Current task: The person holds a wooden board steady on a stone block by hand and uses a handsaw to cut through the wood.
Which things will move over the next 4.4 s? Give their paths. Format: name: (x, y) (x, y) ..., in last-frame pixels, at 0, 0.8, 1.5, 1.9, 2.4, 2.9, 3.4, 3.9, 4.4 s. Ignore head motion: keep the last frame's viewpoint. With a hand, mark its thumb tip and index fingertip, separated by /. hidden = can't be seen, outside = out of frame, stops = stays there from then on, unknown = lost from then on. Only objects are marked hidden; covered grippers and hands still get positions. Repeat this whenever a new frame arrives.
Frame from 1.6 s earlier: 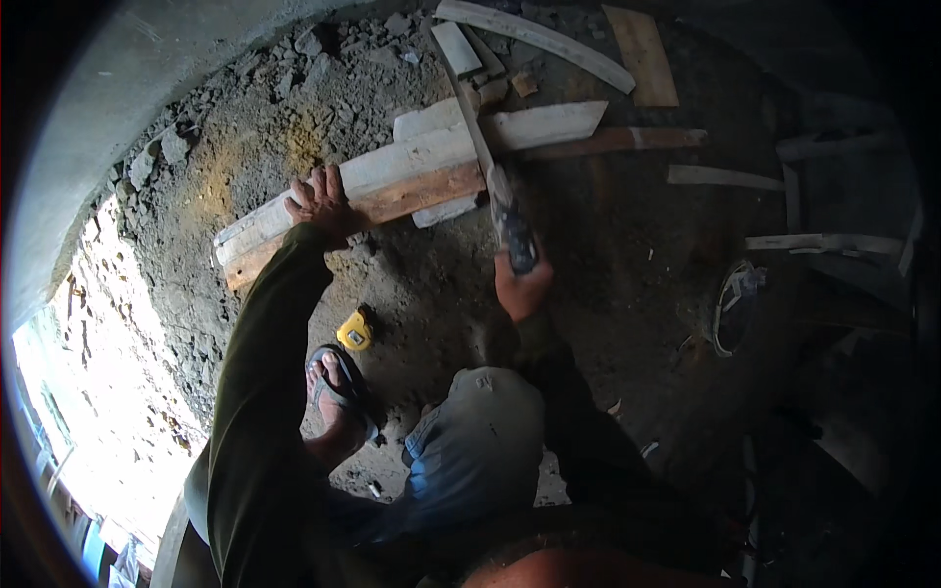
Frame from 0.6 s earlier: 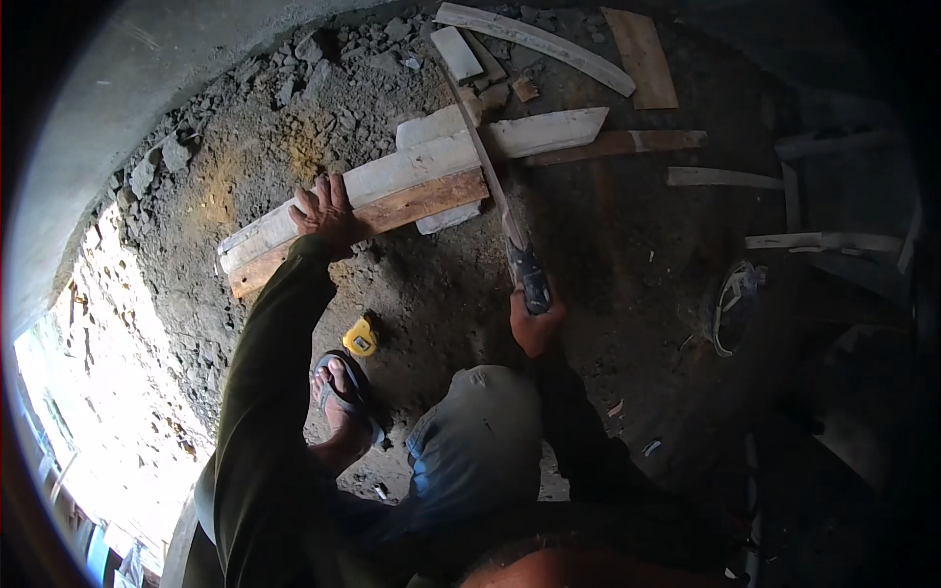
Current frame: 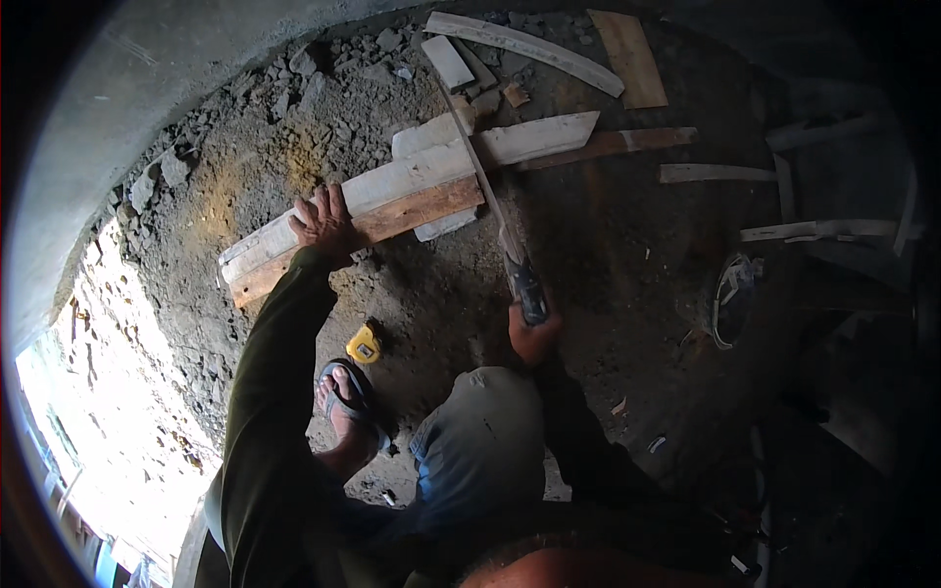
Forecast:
handsaw with black handle: (497, 210) (579, 230) (548, 234) (538, 242) (540, 231) (547, 230) (540, 222) (544, 243) (542, 211)
white wooden board with angled end: (406, 176) (417, 167) (417, 163) (445, 190) (449, 184) (450, 183) (461, 186) stops
brown wooden plank: (360, 231) (281, 182) (275, 188) stops
left hand: (360, 251)/(332, 183) (252, 218)/(253, 181) (355, 216)/(340, 170) (395, 231)/(381, 184) (403, 226)/(381, 177) (414, 222)/(385, 181) (428, 225)/(404, 179) (429, 229)/(411, 181) (439, 228)/(421, 177)
right hand: (512, 283)/(527, 261) (577, 327)/(585, 315) (555, 331)/(562, 319) (545, 325)/(552, 311) (545, 307)/(554, 290) (555, 301)/(576, 273) (548, 300)/(566, 263) (556, 321)/(575, 289) (552, 286)/(569, 253)

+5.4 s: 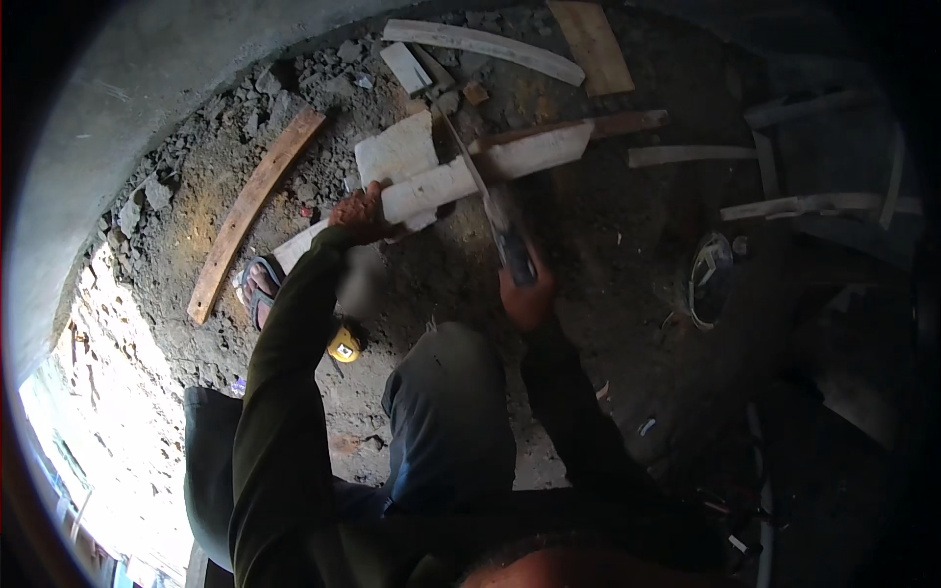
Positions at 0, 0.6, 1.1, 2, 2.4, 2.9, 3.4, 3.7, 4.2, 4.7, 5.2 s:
handsaw with black handle: (488, 198) (490, 198) (497, 260) (486, 252) (496, 244) (499, 236) (492, 237) (497, 261) (492, 249) (497, 267) (486, 199)
left hand: (401, 233)/(384, 186) (399, 232)/(386, 184) (382, 240)/(368, 194) (389, 237)/(372, 193) (387, 233)/(372, 187) (395, 234)/(380, 187) (390, 240)/(373, 197) (390, 244)/(371, 197) (389, 228)/(360, 200) (385, 231)/(361, 201) (403, 222)/(376, 200)
right hand: (507, 270)/(519, 242) (508, 262)/(516, 236) (505, 317)/(519, 284) (497, 287)/(514, 260) (499, 280)/(514, 251) (510, 306)/(526, 280) (502, 307)/(519, 279) (514, 329)/(529, 299) (508, 313)/(519, 282) (501, 309)/(511, 279) (496, 264)/(509, 238)

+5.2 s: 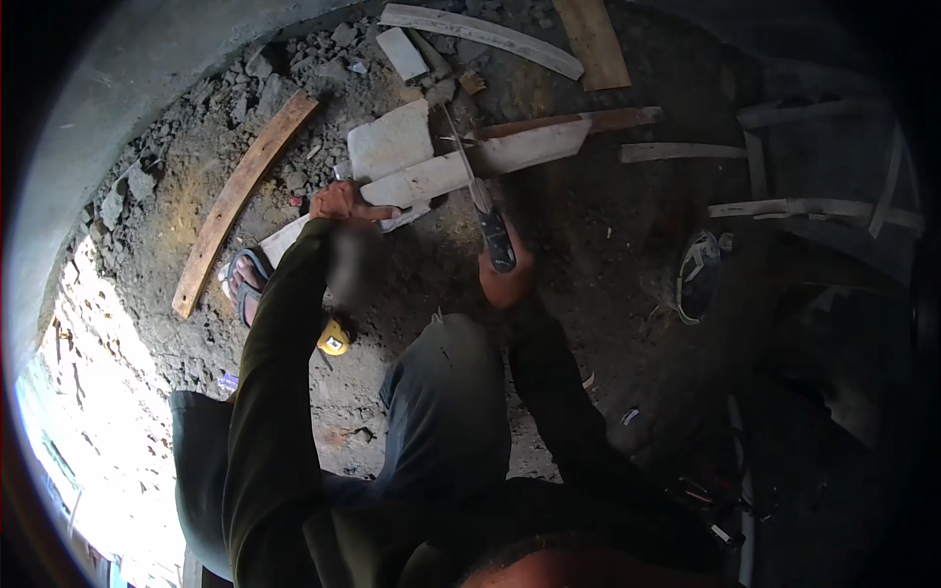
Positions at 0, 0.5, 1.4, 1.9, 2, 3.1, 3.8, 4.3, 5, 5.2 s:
handsaw with black handle: (479, 191) (495, 271) (471, 198) (472, 213) (475, 219) (497, 267) (496, 261) (484, 189) (478, 181) (493, 272)
left hand: (394, 214)/(365, 190) (382, 220)/(351, 192) (389, 215)/(363, 184) (381, 211)/(357, 182) (382, 217)/(355, 189) (396, 191)/(382, 167) (399, 194)/(386, 170) (425, 189)/(413, 161) (414, 182)/(407, 157) (397, 197)/(382, 168)
right hand: (488, 258)/(501, 231) (507, 323)/(519, 292) (491, 269)/(500, 240) (487, 278)/(503, 240) (492, 283)/(504, 246) (514, 340)/(528, 303) (506, 292)/(514, 262) (505, 266)/(513, 241) (497, 252)/(506, 224) (501, 322)/(509, 288)

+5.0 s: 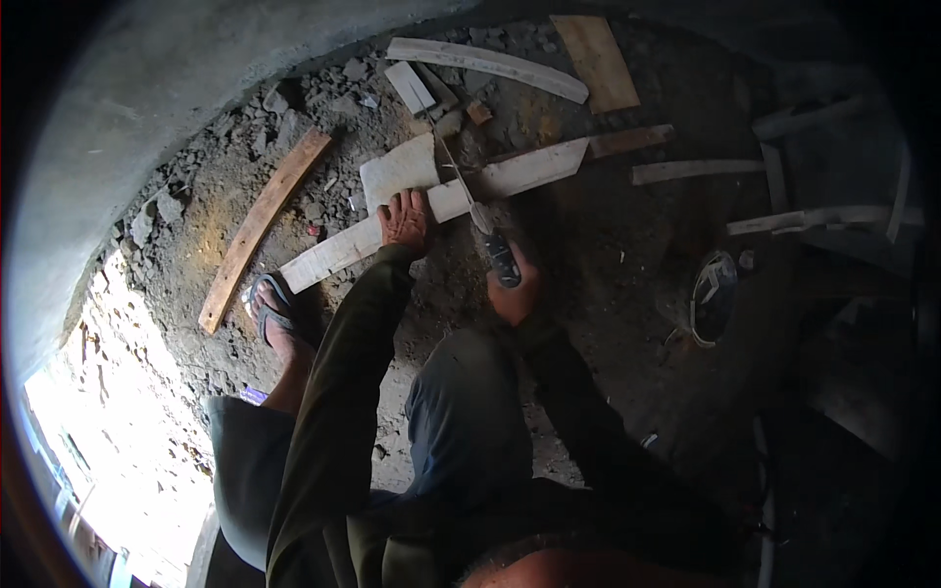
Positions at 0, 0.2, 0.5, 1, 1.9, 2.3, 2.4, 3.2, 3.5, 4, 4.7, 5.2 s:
handsaw with black handle: (478, 212) (492, 300) (491, 288) (480, 244) (489, 291) (495, 300) (482, 254) (474, 231) (480, 240) (494, 241) (498, 276) (484, 206)
white wooden board with angled end: (428, 206) (407, 213) (409, 211) (418, 208) (409, 213) (408, 214) (415, 209) (416, 196) (414, 207) (426, 206) (414, 205) (429, 199)
left hand: (420, 214)/(413, 190) (405, 228)/(391, 201) (410, 226)/(397, 199) (416, 225)/(404, 200) (400, 225)/(396, 201) (403, 226)/(398, 201) (404, 221)/(400, 197) (415, 213)/(400, 183) (432, 226)/(404, 188) (425, 225)/(416, 193) (406, 219)/(398, 189) (421, 211)/(415, 183)
right hand: (497, 280)/(507, 252) (500, 348)/(507, 316) (504, 347)/(517, 320) (496, 298)/(504, 274) (503, 338)/(512, 308) (501, 333)/(510, 306) (497, 323)/(508, 297) (494, 287)/(505, 262) (493, 297)/(507, 268) (514, 300)/(522, 275) (513, 332)/(521, 303) (504, 272)/(514, 240)

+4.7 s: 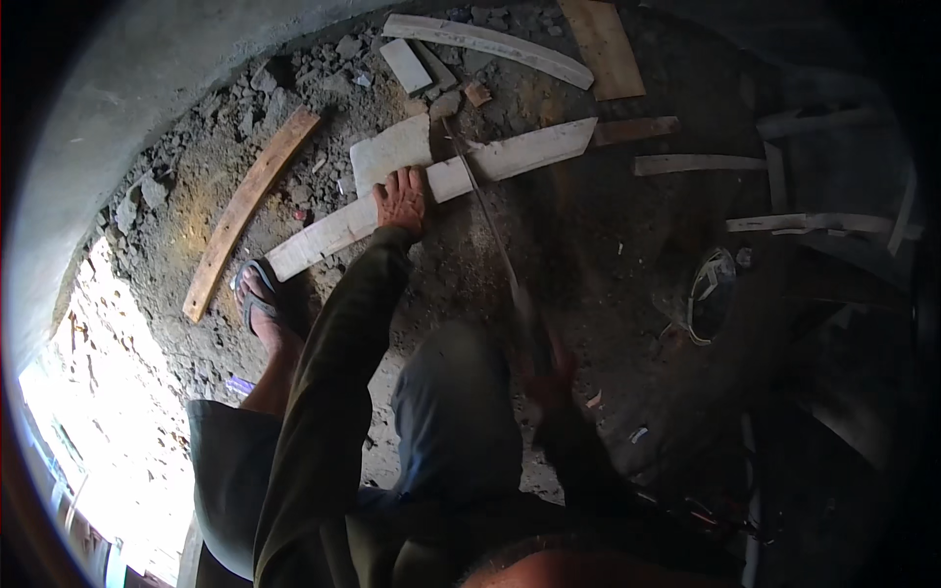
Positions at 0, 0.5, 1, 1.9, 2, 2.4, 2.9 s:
handsaw with black handle: (509, 268) (500, 193) (511, 277) (499, 231) (505, 206) (494, 217) (518, 296)
left hand: (415, 199)/(409, 168) (432, 192)/(428, 163) (421, 205)/(415, 171) (424, 194)/(420, 170) (431, 187)/(427, 160) (423, 195)/(420, 169) (419, 202)/(413, 173)
right hand: (520, 327)/(531, 298) (515, 263)/(528, 231) (517, 316)/(527, 285) (518, 307)/(530, 279) (521, 285)/(532, 259) (510, 296)/(520, 266) (520, 328)/(529, 297)

